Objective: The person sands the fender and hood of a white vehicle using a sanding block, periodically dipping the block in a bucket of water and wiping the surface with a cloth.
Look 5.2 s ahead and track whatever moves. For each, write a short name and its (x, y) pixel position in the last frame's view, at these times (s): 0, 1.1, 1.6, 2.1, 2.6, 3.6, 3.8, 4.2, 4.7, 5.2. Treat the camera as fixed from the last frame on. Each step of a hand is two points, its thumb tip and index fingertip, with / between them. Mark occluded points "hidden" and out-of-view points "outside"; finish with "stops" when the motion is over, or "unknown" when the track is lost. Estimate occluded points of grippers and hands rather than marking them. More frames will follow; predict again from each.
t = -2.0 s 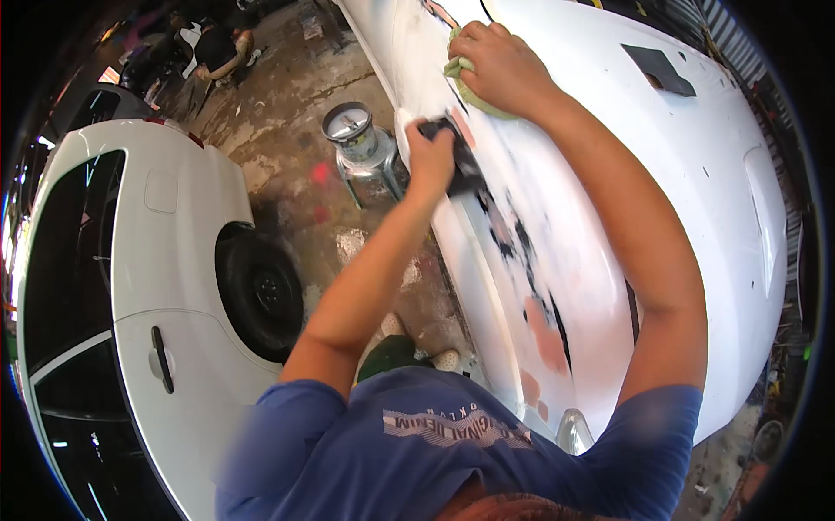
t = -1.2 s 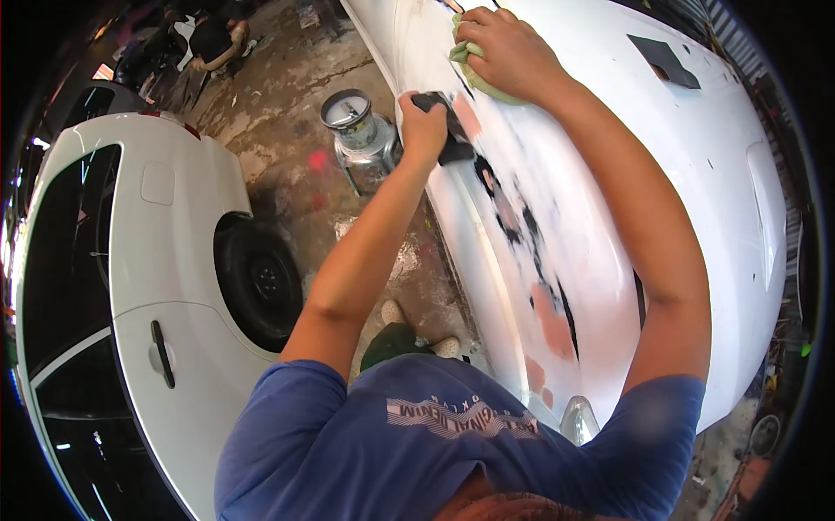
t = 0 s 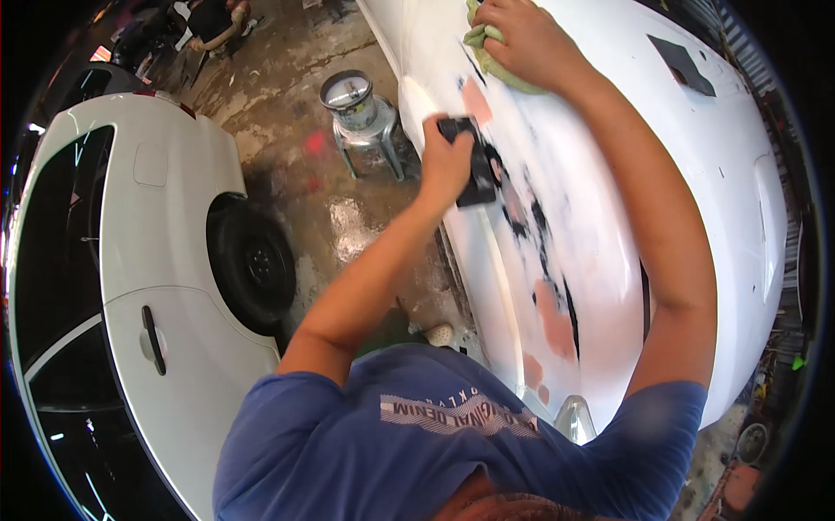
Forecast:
black sanding block with sandpaper: (471, 162) (455, 117) (487, 166) (463, 128) (392, 93) (240, 153) (235, 150) (252, 122) (295, 79) (283, 95)
light green cloth: (496, 60) (492, 63) (502, 65) (491, 62) (501, 56) (356, 97) (355, 93) (339, 85) stops
left hand: (467, 136)/(445, 118) (456, 99)/(434, 83) (476, 127)/(453, 107) (459, 108)/(439, 94) (392, 71)/(376, 55) (231, 147)/(234, 148) (222, 150)/(226, 148) (240, 122)/(245, 118) (281, 76)/(288, 78) (266, 84)/(291, 92)
right hand: (492, 40)/(487, 31) (488, 40)/(483, 39) (497, 44)/(492, 41) (488, 44)/(483, 37) (521, 59)/(507, 45) (365, 89)/(365, 86) (358, 89)/(360, 85) (282, 107)/(283, 116) (303, 70)/(296, 83) (293, 101)/(293, 89)

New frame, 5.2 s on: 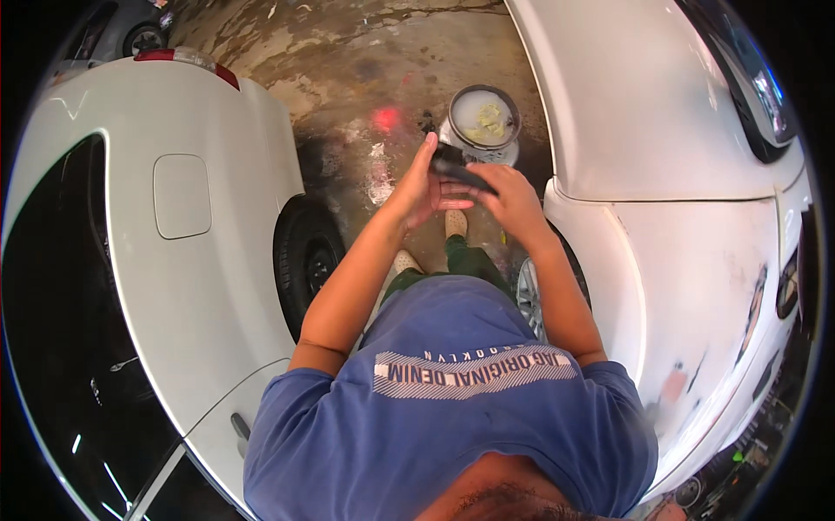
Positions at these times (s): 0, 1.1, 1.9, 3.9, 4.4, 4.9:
black sanding block with sandpaper: (458, 169) (444, 188) (453, 153) hidden (693, 413) (694, 403)
left hand: (432, 137)/(464, 160) (419, 189)/(434, 179) (434, 156)/(444, 157) unknown
right hand: (477, 193)/(476, 166) (466, 202)/(474, 167) (441, 178)/(433, 144) (512, 366)/(518, 361) (678, 410)/(679, 396) (679, 401)/(677, 384)

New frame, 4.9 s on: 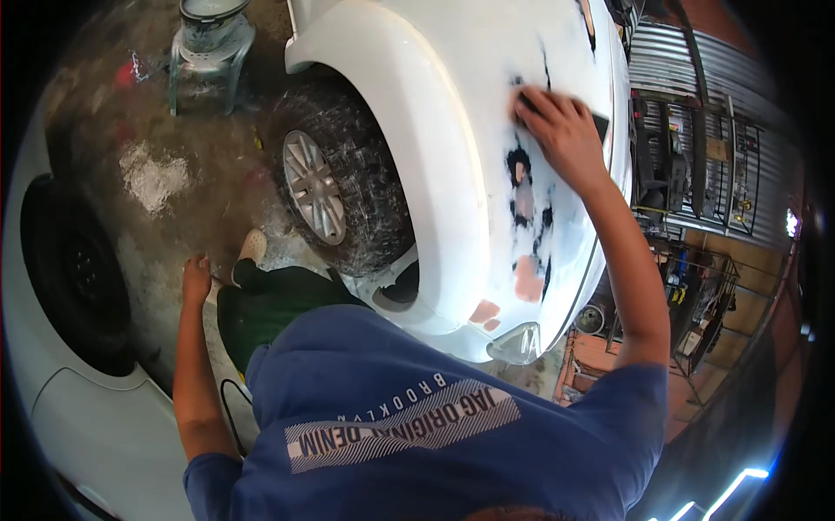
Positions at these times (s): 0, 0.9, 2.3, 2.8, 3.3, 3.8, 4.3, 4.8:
black sanding block with sandpaper: (564, 117) (554, 131) (542, 105) (540, 96) (539, 87) (549, 104) (563, 133) (561, 131)
left hand: (204, 258)/(201, 255) (181, 323)/(180, 318) (211, 336)/(208, 330) (186, 342)/(183, 340) (205, 339)/(203, 337) (186, 325)/(184, 325) (186, 326)/(185, 325) (187, 319)/(185, 318)
right hand: (543, 128)/(525, 106) (523, 132)/(512, 111) (520, 103)/(532, 89) (515, 113)/(528, 94) (522, 91)/(533, 71) (522, 99)/(519, 81) (531, 132)/(525, 115) (533, 135)/(522, 116)

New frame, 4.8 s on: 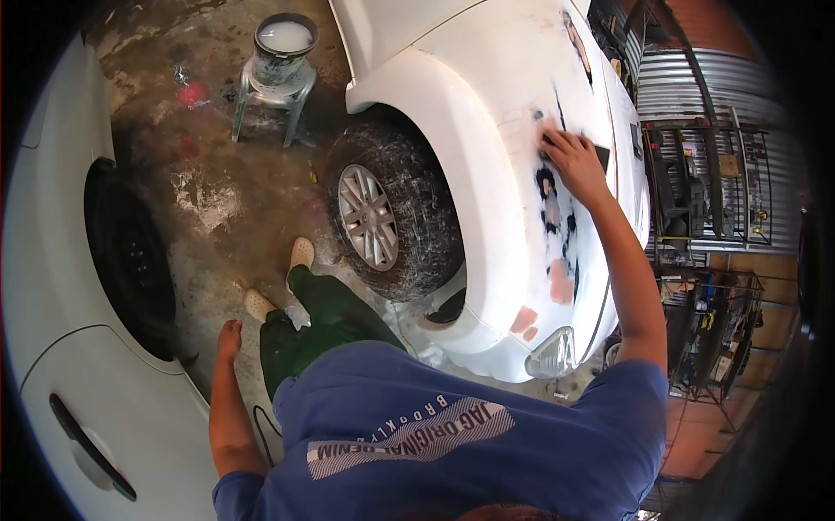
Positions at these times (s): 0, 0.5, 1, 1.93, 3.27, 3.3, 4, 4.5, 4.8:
black sanding block with sandpaper: (575, 151) (560, 135) (566, 151) (567, 143) (362, 57) (361, 57) (362, 47) (363, 42) (364, 38)
left hand: (239, 319)/(235, 320) (238, 325)/(235, 326) (237, 332)/(234, 330) (232, 340)/(231, 340) (357, 55)/(350, 63) (358, 55)/(351, 63) (274, 58)/(260, 58) (261, 59)/(254, 50) (364, 45)/(376, 39)
right hand: (555, 156)/(545, 142) (542, 141)/(533, 126) (549, 141)/(543, 124) (550, 141)/(549, 123) (360, 84)/(388, 46) (361, 84)/(392, 47) (307, 252)/(326, 248) (293, 298)/(312, 296) (516, 250)/(543, 249)

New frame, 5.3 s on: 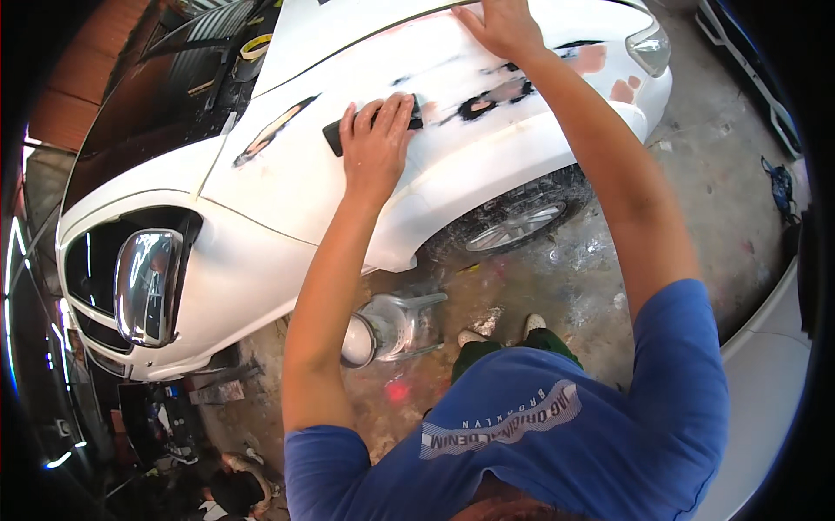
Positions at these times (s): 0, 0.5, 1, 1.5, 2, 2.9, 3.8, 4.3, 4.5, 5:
black sanding block with sandpaper: (372, 125) (366, 122) (360, 122) (393, 82) (354, 103) (361, 109) (352, 180) (430, 197) (448, 195) (421, 151)
left hand: (405, 136)/(404, 100) (403, 135)/(411, 100) (407, 124)/(409, 90) (419, 105)/(450, 88) (384, 128)/(419, 105) (397, 125)/(421, 95) (374, 180)/(330, 162) (437, 205)/(414, 196) (425, 208)/(425, 191) (363, 184)/(370, 157)

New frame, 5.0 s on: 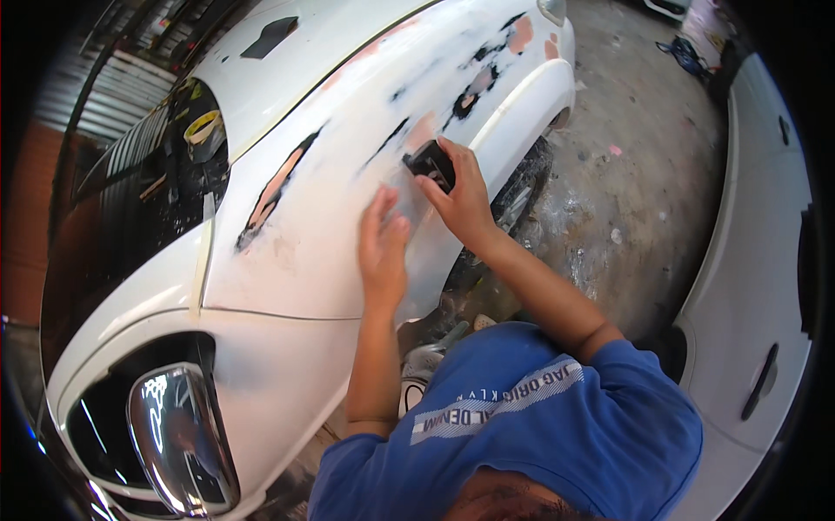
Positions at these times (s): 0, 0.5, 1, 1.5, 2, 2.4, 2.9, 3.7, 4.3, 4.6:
black sanding block with sandpaper: (431, 165) (428, 157) (416, 171) (439, 154) (444, 161) (440, 148) (434, 141) (417, 162) (430, 153) (435, 163)
left hand: (394, 218)/(383, 191) (233, 324)/(214, 303) (235, 332)/(219, 312) (237, 325)/(219, 309) stops
right hand: (422, 180)/(437, 144) (417, 177)/(430, 146) (412, 176)/(422, 150) (427, 151)/(443, 133) (430, 152)/(447, 136) (424, 138)/(446, 124) (419, 147)/(435, 122) (418, 168)/(422, 140) (425, 153)/(440, 128) (425, 147)/(444, 130)

